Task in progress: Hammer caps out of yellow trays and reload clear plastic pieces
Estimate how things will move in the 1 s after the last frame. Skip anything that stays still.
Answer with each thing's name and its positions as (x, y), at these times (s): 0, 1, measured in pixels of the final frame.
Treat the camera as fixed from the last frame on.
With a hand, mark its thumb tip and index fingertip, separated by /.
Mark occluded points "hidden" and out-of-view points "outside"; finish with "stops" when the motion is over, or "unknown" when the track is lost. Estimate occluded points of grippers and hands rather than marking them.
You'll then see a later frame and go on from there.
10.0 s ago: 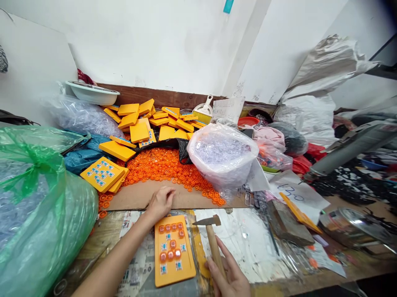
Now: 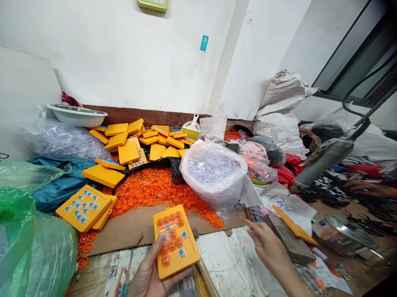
left hand: (166, 239)/(169, 234) (180, 259)/(167, 230)
right hand: (246, 229)/(237, 222) (180, 252)/(192, 233)

